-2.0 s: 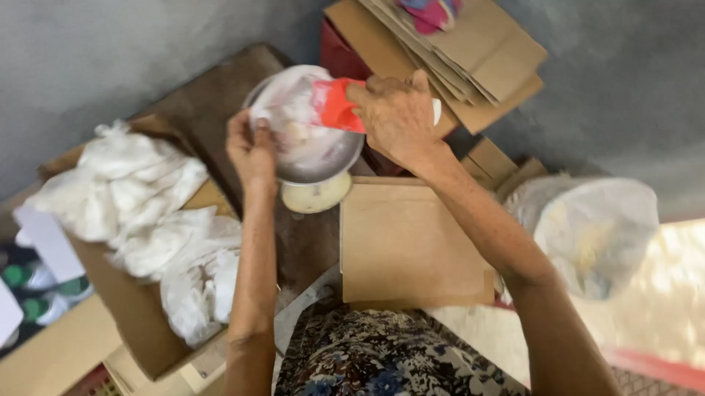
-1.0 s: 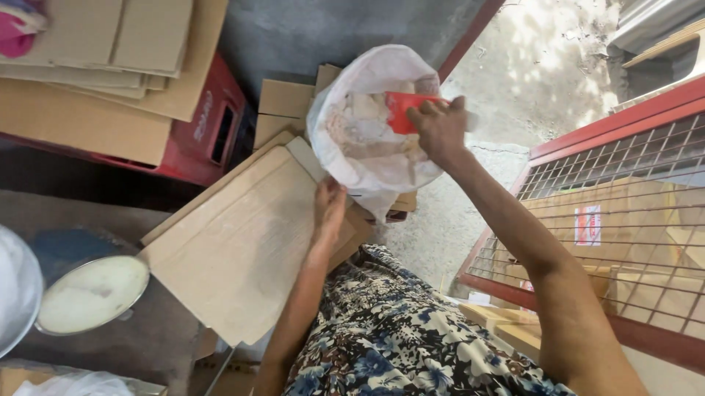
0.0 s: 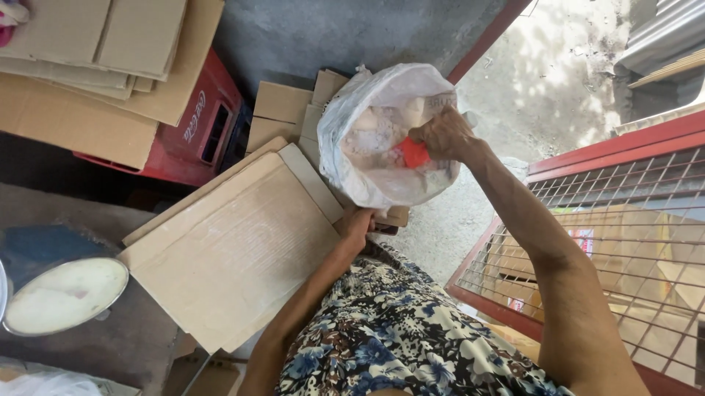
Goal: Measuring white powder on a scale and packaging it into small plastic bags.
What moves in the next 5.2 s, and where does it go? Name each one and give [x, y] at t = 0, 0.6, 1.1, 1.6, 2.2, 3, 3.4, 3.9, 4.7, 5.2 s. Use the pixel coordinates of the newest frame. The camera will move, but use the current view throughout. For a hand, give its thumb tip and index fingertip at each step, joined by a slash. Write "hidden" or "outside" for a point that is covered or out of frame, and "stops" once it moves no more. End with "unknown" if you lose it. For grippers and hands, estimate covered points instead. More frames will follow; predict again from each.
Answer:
red plastic scoop: [413, 152] [412, 157] [403, 155] [395, 155] [370, 153] [427, 156] [422, 149] [395, 170] outside outside
left hand: [375, 207]/[373, 214] [324, 197]/[317, 186] [331, 170]/[320, 153] [323, 169]/[314, 151] [324, 169]/[322, 156] [345, 149]/[349, 133] [371, 170]/[375, 137] [260, 228]/[255, 216] outside outside
right hand: [428, 140]/[423, 148] [430, 151]/[427, 153] [419, 154]/[417, 153] [415, 158]/[415, 150] [379, 155]/[386, 145] [444, 160]/[450, 158] [439, 156]/[450, 150] [420, 180]/[430, 176] outside outside

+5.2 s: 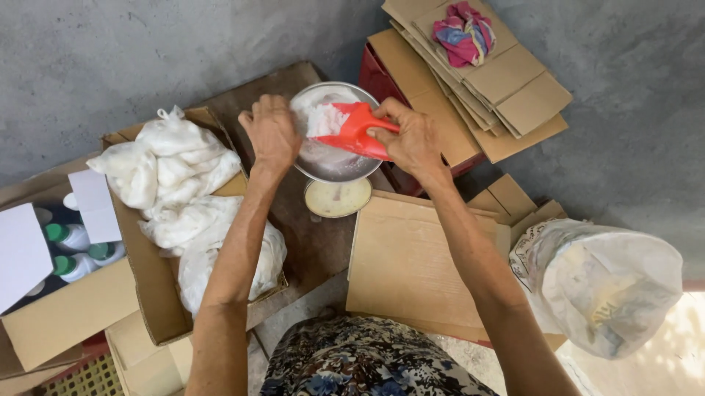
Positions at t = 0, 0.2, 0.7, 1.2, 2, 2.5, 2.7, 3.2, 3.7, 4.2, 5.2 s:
red plastic scoop: [355, 129] [363, 128] [351, 119] [348, 123] [364, 120] [440, 143] [527, 194] [649, 304] [613, 257] [616, 268] [591, 298]
small clear plastic bag: [324, 130] [314, 122] [323, 126] [320, 127] [324, 127] [347, 129] [347, 129] [347, 129] [347, 129] [347, 129] [328, 143]
left hand: [291, 120]/[287, 109] [280, 98]/[278, 97] [294, 101]/[293, 101] [288, 99]/[291, 98] [292, 104]/[295, 99] [299, 115]/[287, 92] [351, 137]/[341, 130] [555, 254]/[561, 246] [657, 280]/[652, 261] [647, 262]/[645, 244] [287, 173]/[274, 160]
right hand: [369, 132]/[377, 116] [374, 133]/[381, 122] [367, 112]/[363, 117] [364, 108]/[357, 115] [383, 112]/[376, 115] [459, 155]/[474, 146] [550, 214]/[563, 213] [667, 318]/[680, 321] [646, 265]/[631, 261] [664, 269]/[662, 253] [400, 141]/[405, 118]

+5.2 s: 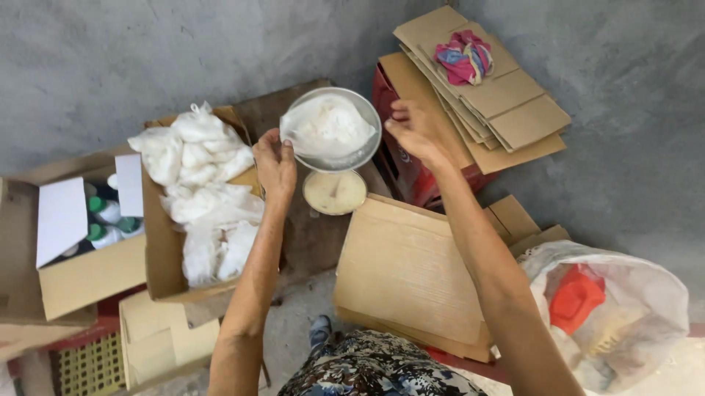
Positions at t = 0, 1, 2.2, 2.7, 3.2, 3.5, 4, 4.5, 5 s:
small clear plastic bag: [327, 126] [336, 114] [346, 106] [335, 106] [345, 122] [360, 126] [362, 119] [378, 130] [364, 150]
left hand: [285, 142]/[275, 130] [276, 73]/[290, 72] [348, 113]/[303, 41] [337, 19]/[330, 24] [356, 83]/[329, 1] [363, 162]/[342, 104] [360, 143]/[365, 125] [367, 165]/[366, 152] [341, 142]/[341, 130]
right hand: [389, 123]/[395, 105] [359, 66]/[361, 63] [354, 5]/[352, 2] [354, 61]/[364, 26] [345, 64]/[345, 69] [355, 63]/[349, 73] [377, 41]/[374, 48] [440, 47]/[433, 52] [455, 160]/[460, 151]

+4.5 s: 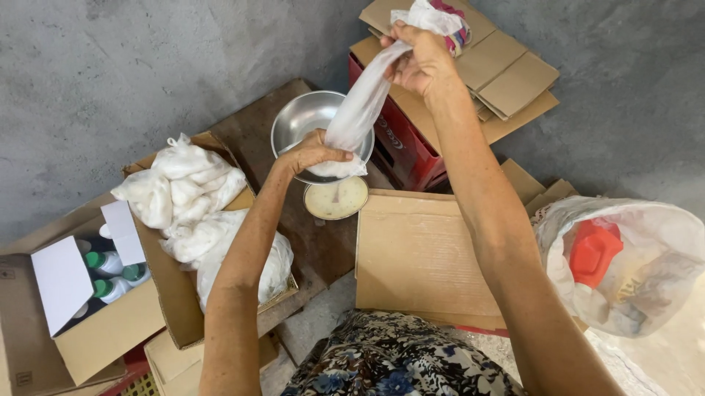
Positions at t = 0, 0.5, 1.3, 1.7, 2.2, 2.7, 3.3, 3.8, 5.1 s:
small clear plastic bag: [352, 121] [342, 145] [403, 228] [407, 221] [389, 231] [391, 238] [397, 241] [386, 239] [187, 220]
left hand: [348, 162]/[345, 147] [316, 142]/[313, 129] [415, 209]/[412, 207] [393, 222]/[397, 213] [386, 224]/[388, 225] [389, 230]/[387, 220] [393, 227]/[396, 229] [384, 243]/[375, 230] [137, 230]/[114, 224]
right hand: [398, 21]/[391, 28] [437, 141]/[441, 130] [425, 176]/[431, 168] [430, 202]/[436, 195] [395, 234]/[397, 219] [398, 226]/[399, 218] [404, 225]/[402, 217] [387, 226]/[388, 227] [180, 191]/[177, 182]

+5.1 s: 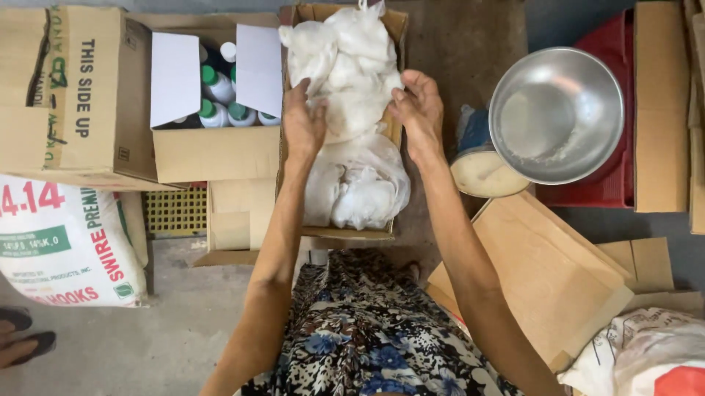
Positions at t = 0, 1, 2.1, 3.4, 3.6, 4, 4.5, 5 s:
small clear plastic bag: hidden [382, 147] [374, 175] [566, 304] [576, 308] [600, 314] [602, 309] [589, 288]
left hand: [327, 100]/[310, 80] [355, 201]/[343, 180] [348, 171]/[347, 166] [541, 258]/[546, 263] [573, 266]/[578, 269] [582, 300]/[579, 297] [595, 275]/[599, 274] [582, 248]/[587, 249]
right hand: [401, 92]/[405, 80] [410, 145]/[413, 145] [398, 168]/[385, 171] [603, 323]/[601, 319] [588, 325]/[589, 317] [665, 340]/[659, 333] [645, 333]/[639, 331] [605, 328]/[621, 324]

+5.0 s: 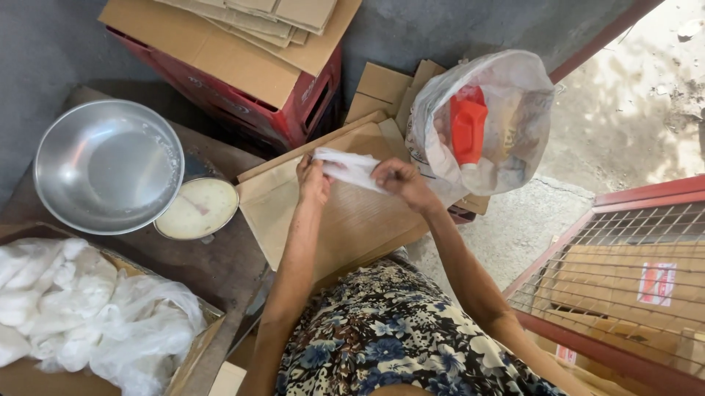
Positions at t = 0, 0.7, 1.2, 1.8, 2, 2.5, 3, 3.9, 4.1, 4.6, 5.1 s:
red plastic scoop: [468, 125] [463, 116] [487, 120] [483, 119] [457, 121] [457, 114] [499, 141] [352, 148] [264, 146] [140, 177] [100, 172]
small clear plastic bag: [350, 169] [350, 171] [405, 158] [400, 145] [393, 145] [399, 122] [394, 134] [292, 128] [166, 143] [88, 207] [78, 192]
left hand: [322, 154]/[324, 151] [344, 167]/[346, 157] [415, 142]/[399, 131] [435, 128]/[422, 113] [432, 123]/[421, 107] [434, 127]/[422, 110] [383, 119]/[378, 120] [295, 149]/[290, 135] [175, 173]/[170, 157] [46, 212]/[63, 203] [28, 191]/[49, 181]
right hand: [381, 178]/[378, 166] [453, 143]/[461, 138] [509, 122]/[523, 110] [496, 126]/[505, 121] [474, 126]/[486, 118] [474, 119]/[487, 110] [518, 153]/[535, 151] [360, 165]/[371, 158] [269, 168]/[280, 157] [128, 190]/[114, 167] [66, 184]/[61, 181]

